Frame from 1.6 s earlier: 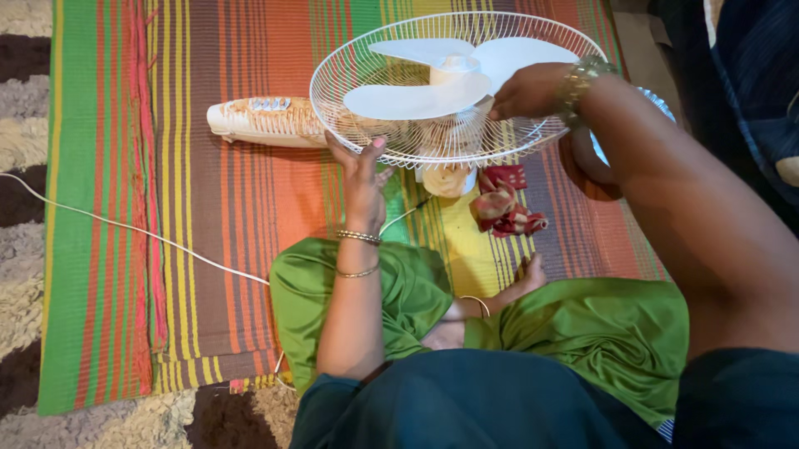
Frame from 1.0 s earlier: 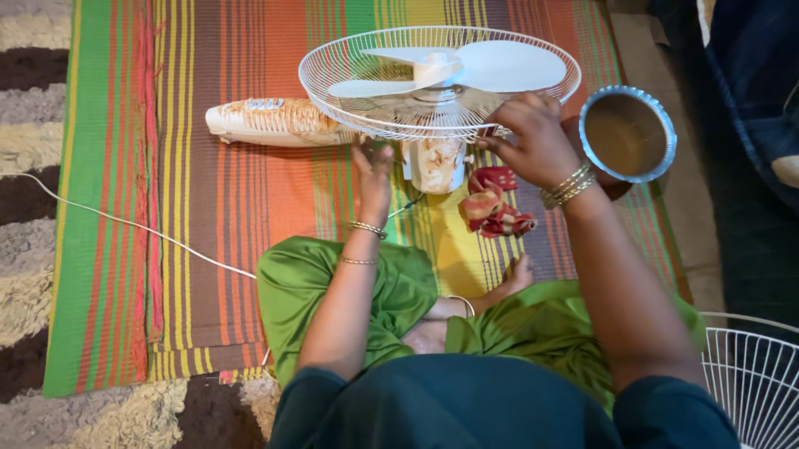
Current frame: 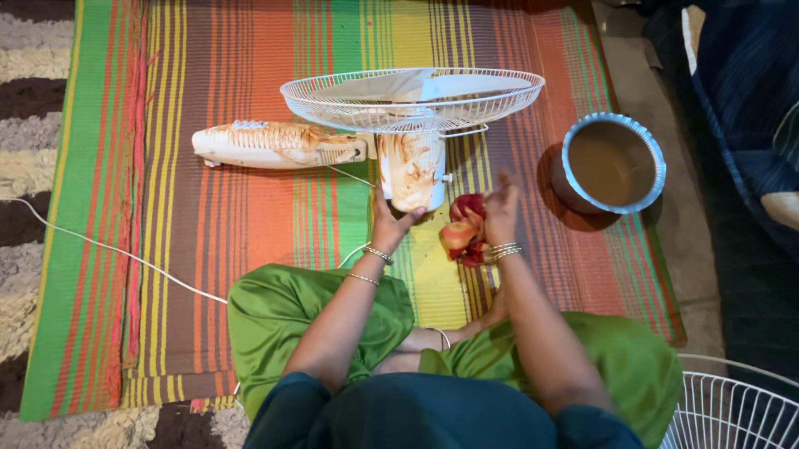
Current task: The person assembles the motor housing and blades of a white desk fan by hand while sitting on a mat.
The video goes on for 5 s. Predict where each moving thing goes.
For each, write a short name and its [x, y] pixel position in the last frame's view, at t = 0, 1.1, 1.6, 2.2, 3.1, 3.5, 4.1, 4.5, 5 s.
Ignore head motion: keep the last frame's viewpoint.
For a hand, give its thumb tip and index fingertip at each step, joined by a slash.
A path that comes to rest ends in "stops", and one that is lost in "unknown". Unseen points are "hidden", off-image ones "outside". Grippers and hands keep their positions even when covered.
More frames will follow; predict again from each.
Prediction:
white desk fan: [407, 118] [393, 169] [392, 198] [418, 191] [430, 173] [418, 174] [419, 178] stops
left hand: [423, 212]/[377, 181] [384, 229]/[378, 210] [368, 224]/[330, 196] [433, 174]/[437, 152] [397, 225]/[410, 218] [390, 214]/[381, 175] [408, 220]/[401, 182] [409, 224]/[404, 185] [405, 230]/[399, 193]
right hand: [480, 189]/[507, 165] [409, 251]/[415, 246] [505, 294]/[479, 274] [485, 205]/[465, 181] [493, 193]/[493, 189] [488, 197]/[489, 189] [492, 212]/[489, 189] [494, 215]/[488, 196] [498, 231]/[485, 206]

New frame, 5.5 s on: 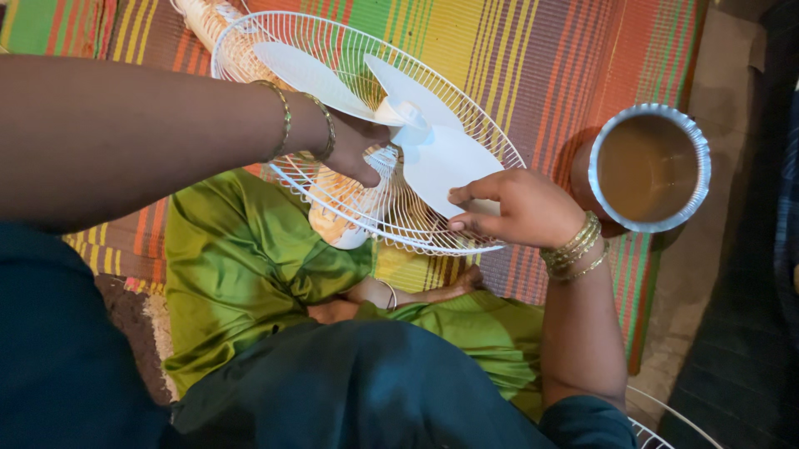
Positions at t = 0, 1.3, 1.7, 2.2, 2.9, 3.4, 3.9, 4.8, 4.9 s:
white desk fan: [392, 135] [384, 132] [383, 134] [385, 138] [388, 146] [389, 149] stops
left hand: [368, 186]/[379, 144] [376, 190]/[398, 149] [386, 181]/[384, 177] [373, 193]/[383, 180] [376, 203]/[396, 171] [380, 205]/[395, 170] [375, 214]/[397, 179] stops
right hand: [455, 227]/[455, 200] [407, 131]/[400, 104] [401, 126]/[403, 101] [397, 109]/[406, 111] [401, 116]/[415, 131] [401, 115]/[426, 134] [399, 125]/[402, 131] [398, 120]/[419, 138] [398, 121]/[416, 136]

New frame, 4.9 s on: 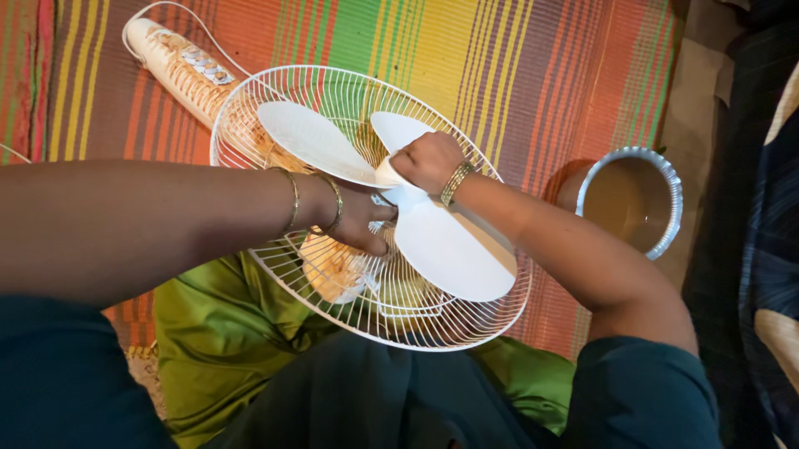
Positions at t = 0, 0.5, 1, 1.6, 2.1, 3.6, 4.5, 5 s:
white desk fan: [391, 192] [399, 183] [389, 164] [404, 176] [409, 164] [404, 174] [396, 180] [397, 180]
left hand: [383, 258]/[399, 212] [383, 241]/[395, 206] [276, 182]/[294, 167] [342, 106]/[358, 112] [339, 18]/[358, 21] [382, 296]/[354, 253] [278, 162]/[310, 182] [377, 232]/[366, 164]
right hand: [398, 157]/[415, 170] [410, 152]/[425, 164] [537, 179]/[529, 186] [507, 250]/[492, 247] [368, 297]/[351, 302] [459, 199]/[455, 199] [398, 225]/[381, 226] [394, 224]/[384, 228]

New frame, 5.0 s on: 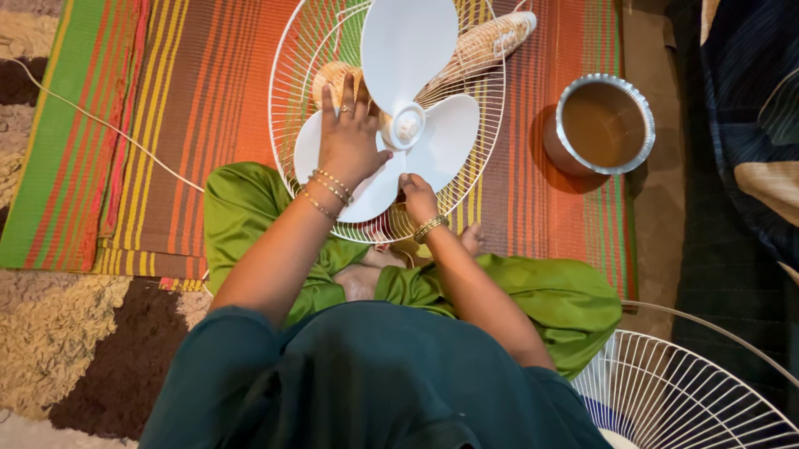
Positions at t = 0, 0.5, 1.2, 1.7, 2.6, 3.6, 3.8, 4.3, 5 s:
white desk fan: [399, 122] [389, 129] [390, 132] [388, 139] [387, 138] [398, 123] [395, 121] [403, 120] [407, 145]
left hand: [391, 156]/[373, 96] [379, 166]/[392, 94] [365, 181]/[395, 122] [364, 182]/[397, 123] [367, 175]/[399, 124] [364, 173]/[368, 158] [350, 163]/[348, 139] [335, 144]/[317, 78] [322, 121]/[313, 54]
right hand: [403, 176]/[395, 184] [395, 143]/[411, 137] [401, 157]/[413, 173] [395, 157]/[412, 165] [398, 160]/[408, 159] [413, 153]/[430, 137] [414, 153]/[429, 136] [423, 144]/[438, 131] [418, 165]/[433, 157]

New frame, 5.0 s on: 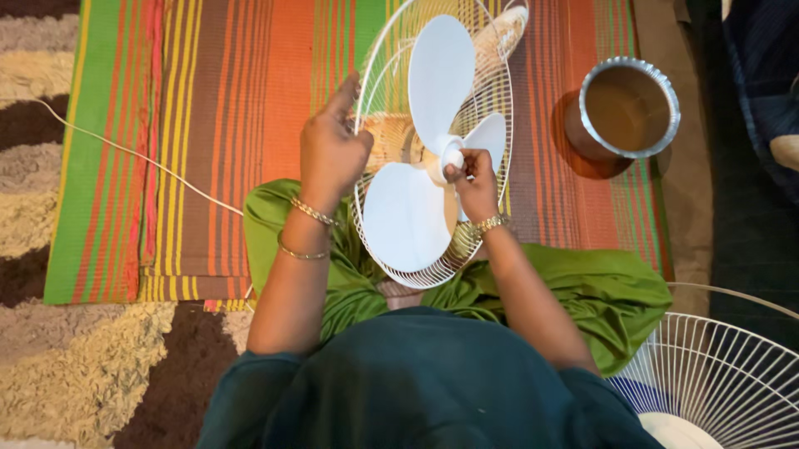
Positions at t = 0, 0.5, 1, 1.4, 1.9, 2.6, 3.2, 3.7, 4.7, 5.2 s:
white desk fan: [439, 150] [431, 149] [384, 132] [380, 136] [383, 135] [386, 134] [375, 128] [379, 135] [390, 125] [383, 118]
left hand: [363, 136]/[350, 72] [319, 123]/[311, 77] [238, 133]/[226, 112] [233, 147]/[221, 127] [233, 139]/[217, 121] [250, 125]/[243, 121] [246, 134]/[241, 130] [260, 142]/[226, 128] [382, 139]/[375, 113] [390, 137]/[363, 114]
right hand: [446, 167]/[461, 157] [438, 162]/[454, 150] [424, 182]/[433, 148] [429, 189]/[431, 155] [534, 175]/[540, 133] [519, 214]/[538, 199] [518, 198]/[531, 235] [508, 221]/[524, 247] [485, 77]/[514, 50] [479, 61]/[495, 82]

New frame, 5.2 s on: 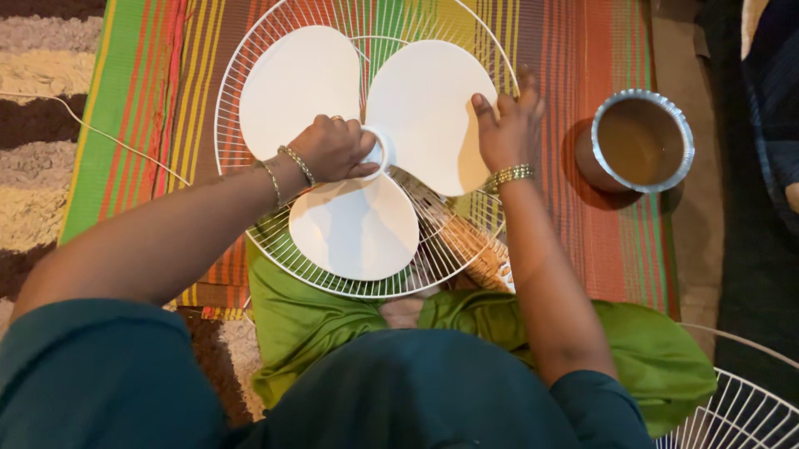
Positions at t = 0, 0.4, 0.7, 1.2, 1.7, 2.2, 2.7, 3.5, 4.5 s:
white desk fan: [370, 150] [374, 140] [368, 136] [368, 134] [370, 129] [369, 135] [374, 133] [373, 136] [372, 128]
left hand: [376, 169]/[350, 145] [378, 139]/[350, 138] [376, 126]/[357, 130] [364, 121]/[349, 130] [366, 116]/[348, 124] [370, 124]/[357, 135] [375, 108]/[364, 129] [352, 127]/[347, 141] [317, 149]/[318, 146]
right hand: [472, 98]/[489, 119] [477, 81]/[490, 93] [466, 52]/[481, 65] [479, 90]/[485, 108] [480, 126]/[489, 143] [469, 75]/[484, 80] [395, 145]/[390, 120] [357, 131]/[396, 138] [364, 124]/[388, 121]

